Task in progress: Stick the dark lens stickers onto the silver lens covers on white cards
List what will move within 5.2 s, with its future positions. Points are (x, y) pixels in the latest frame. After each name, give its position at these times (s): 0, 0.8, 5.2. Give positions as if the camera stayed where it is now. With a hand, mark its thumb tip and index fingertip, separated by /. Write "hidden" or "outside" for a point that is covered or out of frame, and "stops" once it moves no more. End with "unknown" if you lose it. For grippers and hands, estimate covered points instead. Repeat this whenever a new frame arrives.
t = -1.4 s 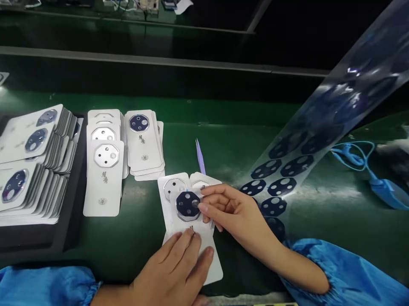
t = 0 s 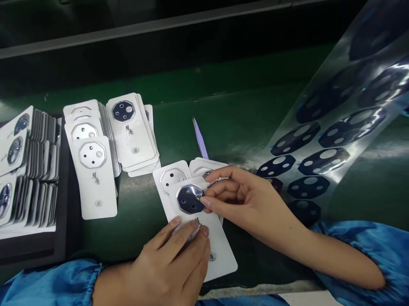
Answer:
dark lens sticker: (190, 198) (200, 198) (106, 143)
white card with lens cover: (204, 231) (209, 231) (120, 161)
left hand: (204, 261)/(210, 246) (204, 263)/(211, 245) (155, 157)/(142, 148)

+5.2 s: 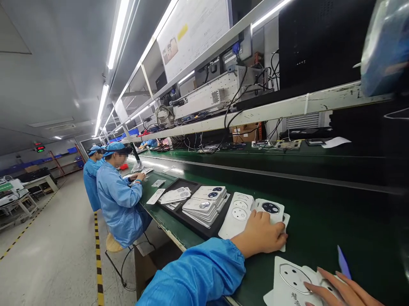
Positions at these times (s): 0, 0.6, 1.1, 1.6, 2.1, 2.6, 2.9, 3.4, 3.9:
stack of stickered white cards: (273, 222) (273, 222) (273, 222) (273, 222) (264, 212) (281, 215) (295, 215) (291, 225) (287, 224)
left hand: (290, 238)/(279, 227) (290, 238)/(281, 224) (290, 238)/(281, 221) (290, 240)/(283, 224) (297, 242)/(283, 231) (287, 240)/(283, 223) (283, 223)/(268, 200) (287, 231)/(270, 207) (289, 232)/(266, 205)

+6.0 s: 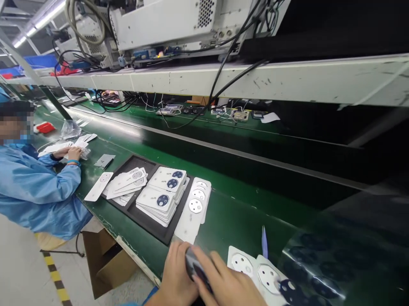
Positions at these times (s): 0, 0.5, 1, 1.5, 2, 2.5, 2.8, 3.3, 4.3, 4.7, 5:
stack of stickered white cards: (195, 266) (190, 270) (184, 275) (157, 198) (159, 208) (155, 212) (156, 211) (152, 216) (155, 216) stops
thick stack of stickered white cards: (157, 205) (157, 205) (157, 205) (157, 205) (157, 205) (158, 220) (158, 219) (153, 225) stops

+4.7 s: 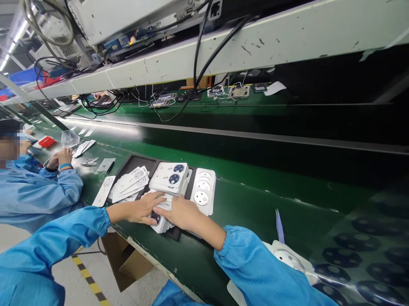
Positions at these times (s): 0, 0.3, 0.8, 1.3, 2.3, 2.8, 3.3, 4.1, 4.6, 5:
stack of stickered white cards: (159, 216) (160, 214) (162, 217) (159, 225) (197, 203) (263, 199) (263, 200) (255, 198) (247, 198) (247, 198)
thick stack of stickered white cards: (162, 224) (160, 225) (158, 229) (156, 230) (202, 214) (274, 208) (277, 210) (276, 208) (268, 212) (268, 212)
left hand: (156, 226)/(167, 201) (157, 232)/(167, 197) (159, 234)/(162, 202) (159, 242)/(159, 210) (204, 220)/(203, 189) (276, 213)/(279, 190) (253, 216)/(280, 186) (248, 219)/(265, 180) (167, 195)/(169, 176) (167, 189)/(166, 178)
right hand: (154, 210)/(164, 201) (154, 225)/(167, 201) (158, 230)/(170, 206) (160, 240)/(162, 207) (210, 215)/(209, 187) (285, 205)/(286, 197) (272, 214)/(286, 192) (279, 227)/(288, 188) (216, 208)/(212, 179) (176, 179)/(181, 181)

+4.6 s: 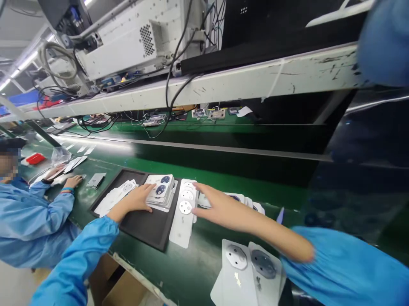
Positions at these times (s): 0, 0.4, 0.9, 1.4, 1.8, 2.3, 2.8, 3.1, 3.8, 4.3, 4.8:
stack of stickered white cards: (157, 194) (155, 197) (154, 202) (153, 205) (153, 206) (152, 207) (150, 211) (149, 214) (151, 226) (154, 224) (155, 226)
stack of stickered white cards: (160, 180) (160, 180) (160, 180) (160, 180) (160, 180) (160, 180) (160, 180) (160, 180) (160, 180) (159, 184) (158, 188)
left hand: (155, 206)/(157, 187) (155, 200)/(155, 190) (148, 215)/(157, 191) (148, 216)/(156, 194) (146, 217)/(155, 195) (154, 208)/(152, 198) (152, 213)/(150, 202) (147, 215)/(149, 203) (152, 233)/(152, 221) (155, 235)/(151, 220) (154, 236)/(150, 222)
right hand: (192, 210)/(191, 186) (162, 188)/(168, 191) (159, 199)/(166, 197) (152, 207)/(165, 201) (151, 210)/(164, 200) (148, 213)/(163, 200) (151, 214)/(159, 204) (152, 219)/(156, 205) (149, 241)/(149, 218) (159, 183)/(163, 180) (156, 183)/(160, 179)

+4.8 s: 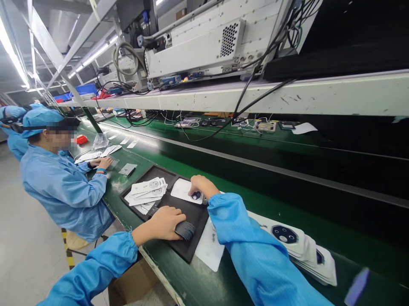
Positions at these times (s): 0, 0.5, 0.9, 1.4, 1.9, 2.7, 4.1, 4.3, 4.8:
stack of stickered white cards: (183, 229) (185, 229) (184, 231) (184, 233) (184, 232) (181, 231) (185, 220) stops
stack of stickered white cards: (188, 191) (187, 198) (187, 199) (187, 199) (186, 200) (177, 194) (176, 194) (178, 200) (185, 207)
left hand: (181, 239)/(179, 224) (182, 240)/(181, 223) (182, 239)/(181, 226) (182, 239)/(179, 228) (183, 241)/(179, 227) (181, 238)/(181, 224) (177, 226)/(186, 210) (177, 226)/(185, 210) (181, 223)/(184, 215)
right hand: (187, 186)/(191, 182) (185, 205)/(195, 188) (186, 195)/(192, 188) (187, 205)/(193, 189) (186, 204)/(194, 188) (183, 205)/(185, 192) (184, 211)/(180, 195) (182, 210)/(179, 193) (185, 197)/(181, 196)

